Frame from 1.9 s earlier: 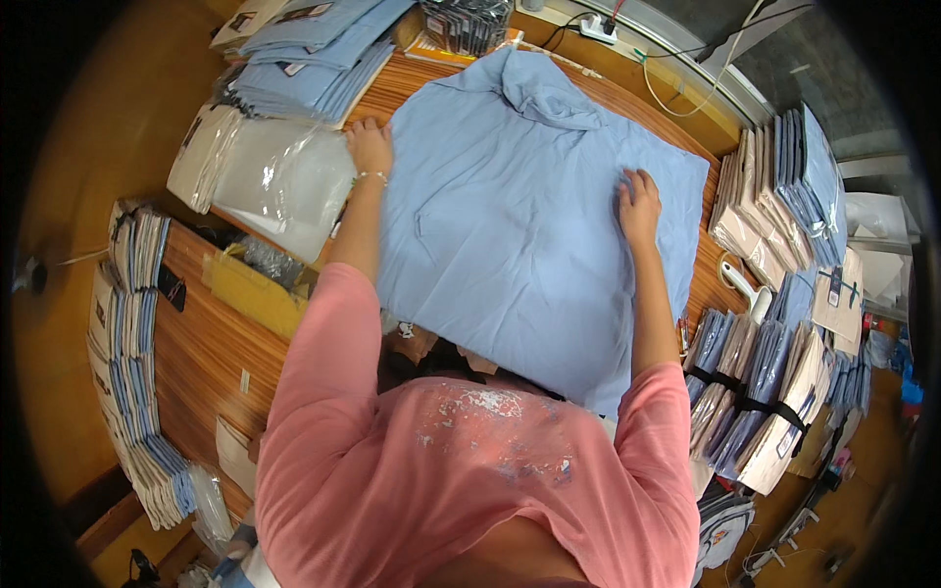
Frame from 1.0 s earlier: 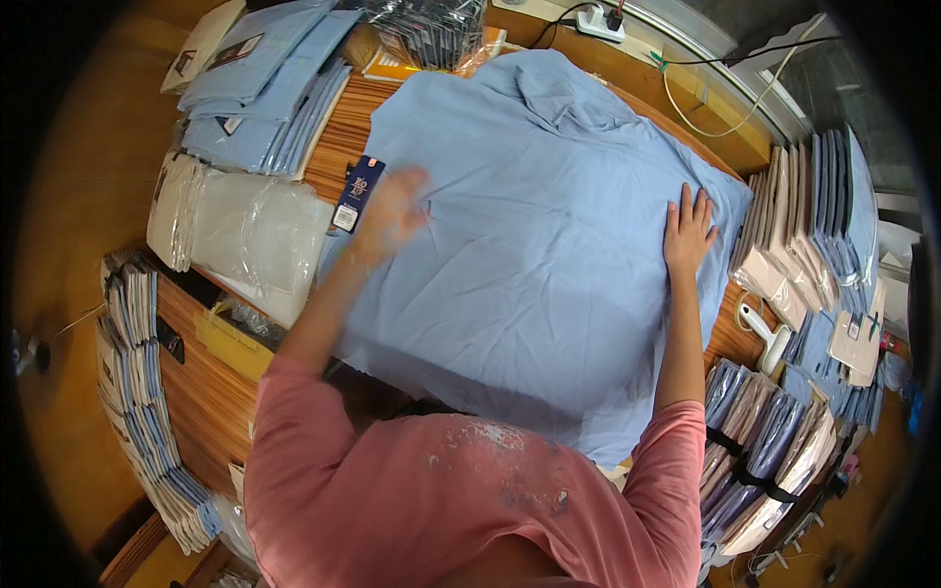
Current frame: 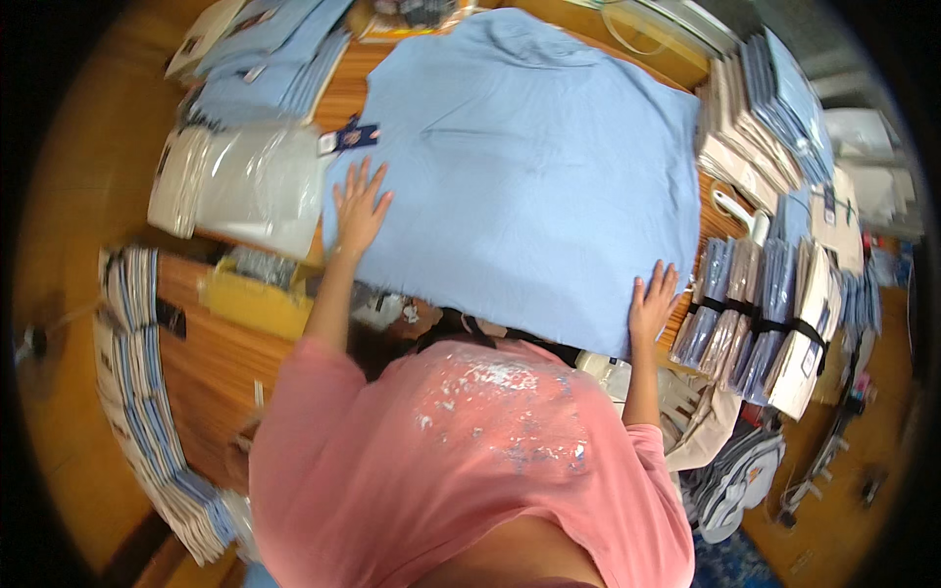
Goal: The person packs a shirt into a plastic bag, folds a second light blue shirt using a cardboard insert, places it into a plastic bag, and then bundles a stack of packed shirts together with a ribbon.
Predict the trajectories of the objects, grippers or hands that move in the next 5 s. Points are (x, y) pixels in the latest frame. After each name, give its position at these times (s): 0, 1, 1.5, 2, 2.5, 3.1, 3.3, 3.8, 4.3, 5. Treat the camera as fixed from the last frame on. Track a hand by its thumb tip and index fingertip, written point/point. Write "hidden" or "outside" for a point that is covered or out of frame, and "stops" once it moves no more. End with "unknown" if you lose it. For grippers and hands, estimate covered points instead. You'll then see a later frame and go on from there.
light blue shirt: (515, 184) (465, 168) stops
tan cardboard insert: hidden hidden (289, 190) (567, 215) (576, 223) (502, 166) (451, 148) (426, 145) stops
navy hang tag: (348, 140) (348, 140) (348, 140) (348, 140) (348, 140) (348, 140) (325, 133) (323, 143) stops
left hand: (390, 196)/(386, 168) (250, 217)/(254, 232) (330, 209)/(337, 206) (307, 211)/(284, 190) (305, 187)/(276, 167) (370, 157)/(370, 134) (336, 157)/(320, 135) (411, 199)/(404, 165) (415, 204)/(408, 169) (416, 275)/(410, 272)
right hand: (639, 279)/(663, 261) (668, 310)/(673, 305) (433, 239)/(439, 186) (611, 246)/(613, 237) (625, 258)/(633, 246) (570, 189)/(584, 166) (512, 157)/(518, 139) (483, 157)/(505, 134) (487, 161)/(495, 132) (552, 218)/(568, 216)

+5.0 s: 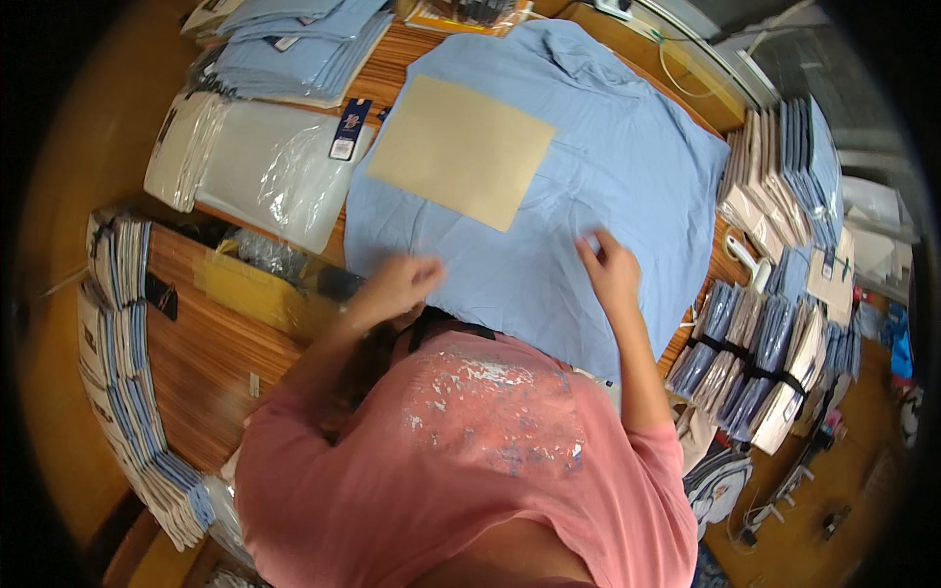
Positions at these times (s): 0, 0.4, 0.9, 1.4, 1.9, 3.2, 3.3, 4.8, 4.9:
light blue shirt: (541, 198) (562, 211) (600, 227) (605, 181) (626, 176) (589, 221) (589, 222) (506, 189) (507, 185)
small thread snips: (690, 318) (690, 318) (690, 318) hidden hidden (671, 298) (675, 284) (726, 261) (726, 261)
left hand: (437, 286)/(430, 283) (415, 287)/(426, 286) (403, 221)/(402, 191) (514, 157)/(524, 137) (512, 140)/(516, 132) (475, 188)/(481, 177) (476, 187)/(482, 176) (399, 175)/(387, 159) (408, 177)/(398, 157)
right hand: (580, 245)/(594, 243) (619, 376)/(641, 371) (687, 346)/(693, 336) (689, 291)/(698, 272) (703, 262)/(703, 254) (688, 288)/(696, 284) (692, 278)/(697, 276) (583, 27)/(575, 12) (594, 44)/(582, 24)

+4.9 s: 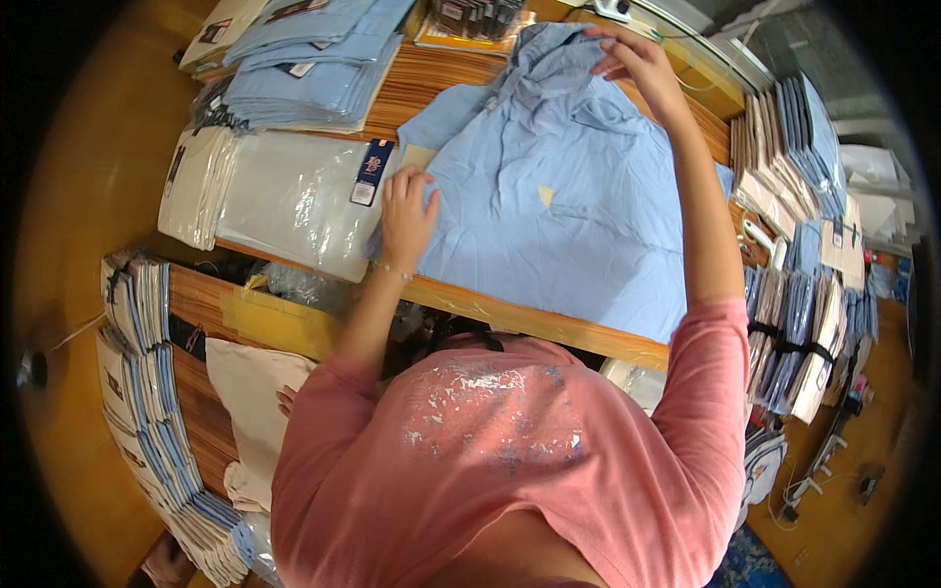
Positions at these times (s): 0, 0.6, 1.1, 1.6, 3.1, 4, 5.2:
light blue shirt: (551, 198) (579, 217) (596, 212) (594, 214) (589, 259) (596, 259) (598, 260)
left hand: (442, 197)/(430, 178) (395, 230)/(407, 224) (393, 236)/(359, 225) (552, 43)/(542, 21) (511, 288)/(518, 284) (584, 284)/(598, 255) (675, 315)/(670, 309)
right hand: (609, 54)/(595, 35) (665, 302)/(661, 295) (677, 291)/(668, 276) (707, 179)/(709, 155) (700, 350)/(699, 339) (721, 276)/(727, 272) (685, 325)/(691, 321)

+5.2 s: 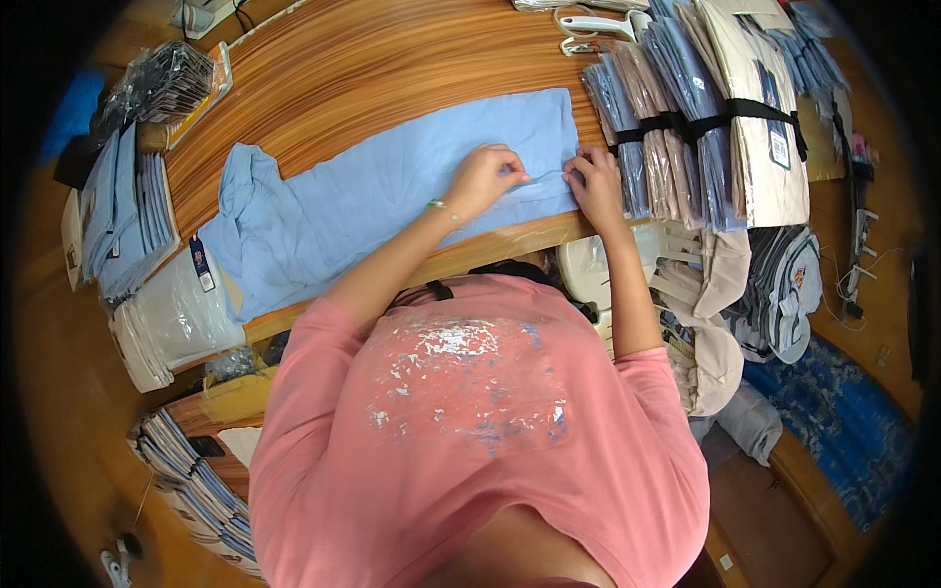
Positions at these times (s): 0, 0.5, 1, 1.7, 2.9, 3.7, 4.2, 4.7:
light blue shirt: (404, 184) (392, 192) (394, 192) (333, 222) (349, 217) (384, 193) (371, 209) (346, 218)
left hand: (527, 178)/(521, 174) (364, 323)/(348, 325) (399, 230)/(386, 226) (313, 241)/(298, 225) (259, 244)/(252, 231) (483, 186)/(477, 142) (389, 169)/(419, 164) (402, 200)/(377, 178)
right hand: (568, 176)/(571, 169) (569, 174)/(571, 164) (577, 173)/(581, 160) (374, 130)/(352, 119) (484, 153)/(497, 161) (565, 176)/(594, 148) (511, 183)/(514, 140) (492, 154)/(479, 142)

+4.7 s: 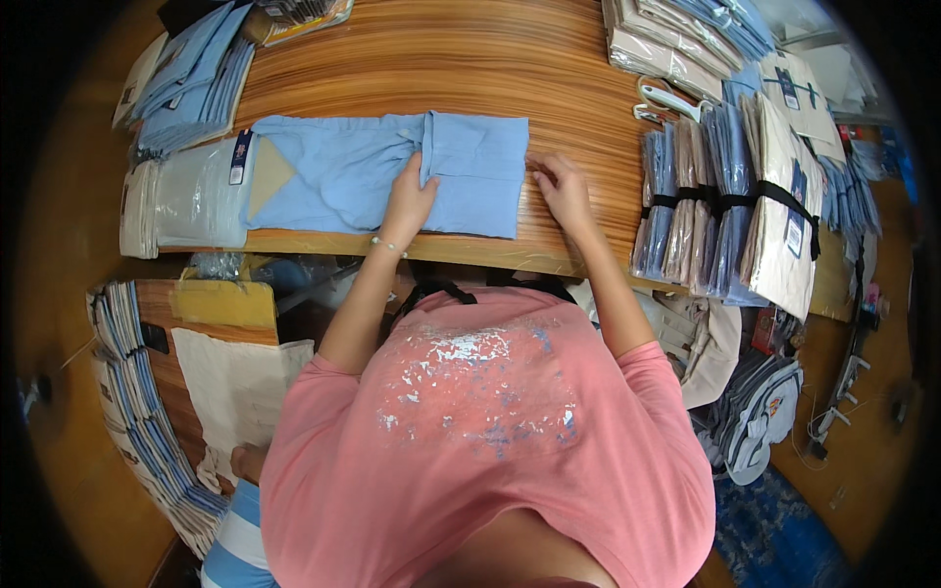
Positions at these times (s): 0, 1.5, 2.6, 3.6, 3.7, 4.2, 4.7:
light blue shirt: (390, 173) (399, 170) (399, 173) (388, 171) (382, 170) (394, 168) (395, 89)
left hand: (445, 180)/(432, 152) (328, 177)/(324, 173) (308, 173)/(319, 169) (348, 193)/(330, 195) (341, 183)/(316, 175) (309, 174)/(303, 176) (312, 119)/(304, 99)
right hand: (539, 174)/(532, 158) (409, 103)/(416, 102) (387, 103)/(386, 97) (409, 118)/(412, 101) (407, 117)/(413, 99) (395, 98)/(413, 82) (486, 63)/(481, 48)

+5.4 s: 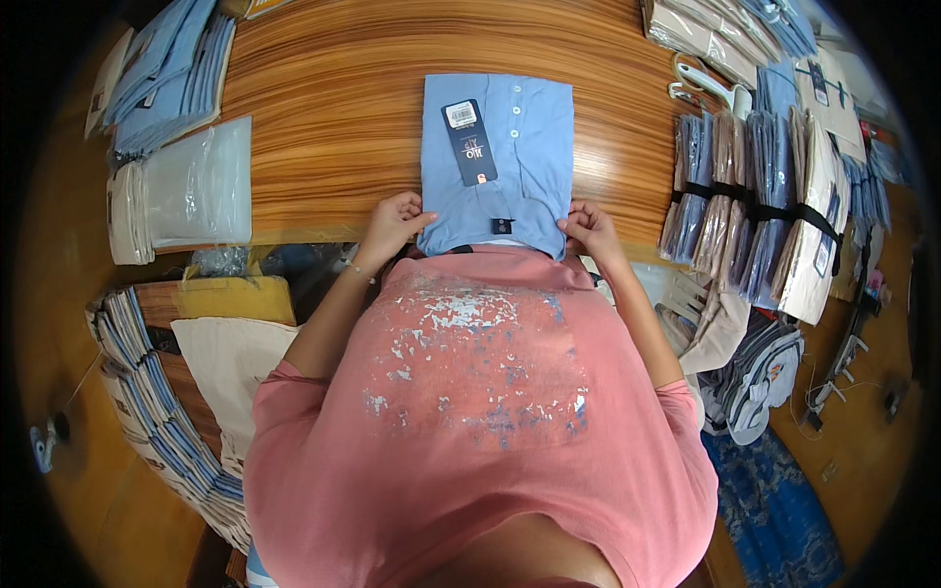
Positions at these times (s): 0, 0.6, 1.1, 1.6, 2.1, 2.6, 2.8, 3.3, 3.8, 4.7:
small thread snips: (685, 94) (685, 94) (685, 94) (685, 94) (605, 142) (625, 91) (598, 89) (538, 90) (544, 98) (593, 82)
navy hang tag: (469, 143) (469, 143) (469, 143) (483, 131) (529, 156) stops
left hand: (433, 213)/(429, 214) (432, 234)/(427, 220) (421, 246)/(419, 223) (474, 182)/(472, 168) (493, 160)/(492, 148) (513, 94)/(507, 86) (518, 91)/(513, 86) (509, 79)/(501, 79) (514, 84)/(507, 81) (455, 78)/(447, 88)
right hand: (561, 222)/(563, 216) (552, 242)/(550, 220) (557, 243)/(569, 207) (494, 166)/(496, 164) (600, 131)/(612, 114) (602, 100)/(625, 86) (603, 103)/(614, 90) (539, 99)/(553, 85) (541, 102)/(560, 86) (585, 84)/(597, 77)

